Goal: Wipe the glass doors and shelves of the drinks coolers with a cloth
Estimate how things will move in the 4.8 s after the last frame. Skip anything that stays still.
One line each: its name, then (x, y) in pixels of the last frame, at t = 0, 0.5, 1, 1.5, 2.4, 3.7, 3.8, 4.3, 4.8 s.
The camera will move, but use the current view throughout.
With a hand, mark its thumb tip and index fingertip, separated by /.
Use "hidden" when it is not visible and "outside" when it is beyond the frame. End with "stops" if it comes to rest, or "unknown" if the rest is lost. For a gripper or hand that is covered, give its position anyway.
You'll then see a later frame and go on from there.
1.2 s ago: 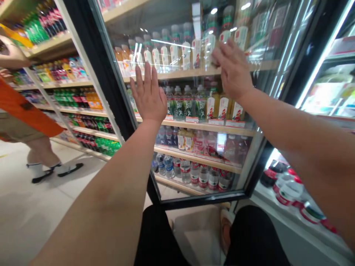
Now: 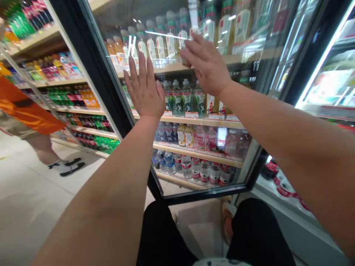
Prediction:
small crumpled whitish cloth: (187, 58) (171, 55) (197, 61) (220, 67) (212, 91) (238, 105) (234, 121) (221, 92) (207, 86)
left hand: (163, 82)/(148, 58) (166, 84)/(152, 61) (162, 82)/(149, 59) (167, 83)/(149, 57) (215, 115)/(224, 94) (232, 117)/(244, 110) (230, 126)/(243, 123) (215, 115)/(232, 102) (208, 111)/(224, 96)
right hand: (191, 73)/(176, 62) (178, 64)/(164, 52) (197, 89)/(181, 84) (224, 81)/(210, 71) (211, 105)/(215, 82) (247, 111)/(252, 97) (247, 110)/(253, 97) (244, 112)/(251, 98) (245, 113)/(251, 99)

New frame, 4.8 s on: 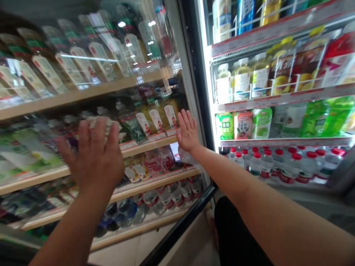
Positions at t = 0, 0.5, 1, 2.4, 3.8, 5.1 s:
small crumpled whitish cloth: (101, 124) (76, 121) (117, 136) (6, 142) (136, 140) (28, 100)
left hand: (127, 149)/(132, 130) (109, 149)/(113, 127) (115, 154)/(125, 136) (52, 172)/(64, 150) (125, 151)/(142, 136) (45, 138)/(70, 110)
right hand: (177, 131)/(177, 115) (126, 94)/(118, 74) (127, 97)/(120, 75) (131, 100)/(121, 76) (131, 104)/(122, 77) (114, 68)/(104, 33)

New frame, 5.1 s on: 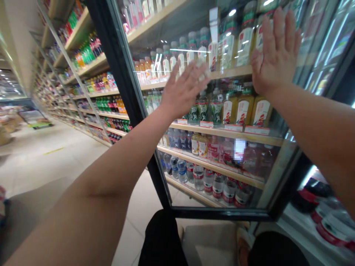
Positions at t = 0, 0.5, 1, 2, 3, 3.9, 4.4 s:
small crumpled whitish cloth: (201, 72) (200, 24) (200, 41) (228, 83) (194, 60) (204, 19) (225, 38)
left hand: (195, 96)/(212, 81) (205, 64)/(225, 44) (203, 73)/(221, 53) (214, 90)/(236, 78) (197, 89)/(213, 72) (214, 55)/(228, 33) (225, 61)/(232, 16)
right hand: (257, 51)/(266, 17) (258, 64)/(263, 28) (258, 63)/(264, 27) (258, 63)/(263, 28) (258, 60)/(263, 28) (258, 61)/(261, 26) (222, 67)/(218, 36)

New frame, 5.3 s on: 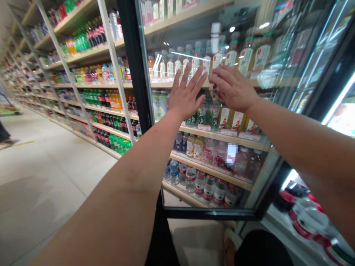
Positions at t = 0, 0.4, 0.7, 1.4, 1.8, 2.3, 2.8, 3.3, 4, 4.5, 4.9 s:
small crumpled whitish cloth: (215, 84) (219, 83) (217, 88) (225, 60) (211, 72) (217, 82) (223, 86) (211, 96) (218, 91) (215, 100) (225, 91)
right hand: (217, 91)/(209, 76) (215, 95)/(211, 75) (216, 92)/(212, 73) (227, 63)/(226, 42) (218, 71)/(213, 53) (216, 85)/(210, 68) (223, 90)/(216, 72) (215, 93)/(207, 79) (220, 97)/(216, 78) (218, 103)/(208, 89) (226, 98)/(218, 83)

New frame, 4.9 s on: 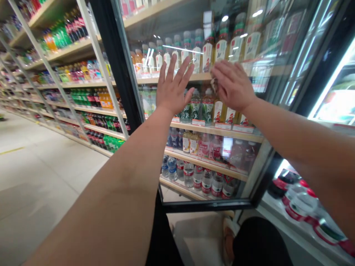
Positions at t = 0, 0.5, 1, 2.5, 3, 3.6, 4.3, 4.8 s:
small crumpled whitish cloth: (215, 83) (211, 90) (210, 105) (208, 92) (212, 65) (206, 81) (216, 76) (203, 89)
right hand: (216, 90)/(207, 75) (212, 99)/(202, 84) (213, 104)/(203, 93) (214, 89)/(202, 77) (214, 80)/(203, 66) (212, 83)/(202, 70) (217, 86)/(208, 69) (207, 90)/(197, 77)

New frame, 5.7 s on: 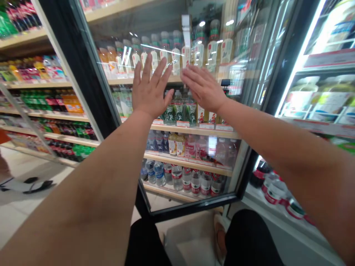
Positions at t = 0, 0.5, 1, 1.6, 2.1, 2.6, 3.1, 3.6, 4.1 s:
small crumpled whitish cloth: (186, 80) (200, 66) (199, 82) (217, 91) (241, 106) (233, 116) (238, 117) (247, 106) (245, 92)
right hand: (192, 89)/(180, 76) (200, 82)/(190, 66) (202, 88)/(192, 73) (220, 100)/(210, 88) (239, 113)/(233, 101) (235, 120)/(229, 109) (238, 122)/(234, 109) (244, 116)/(244, 102) (241, 103)/(243, 87)

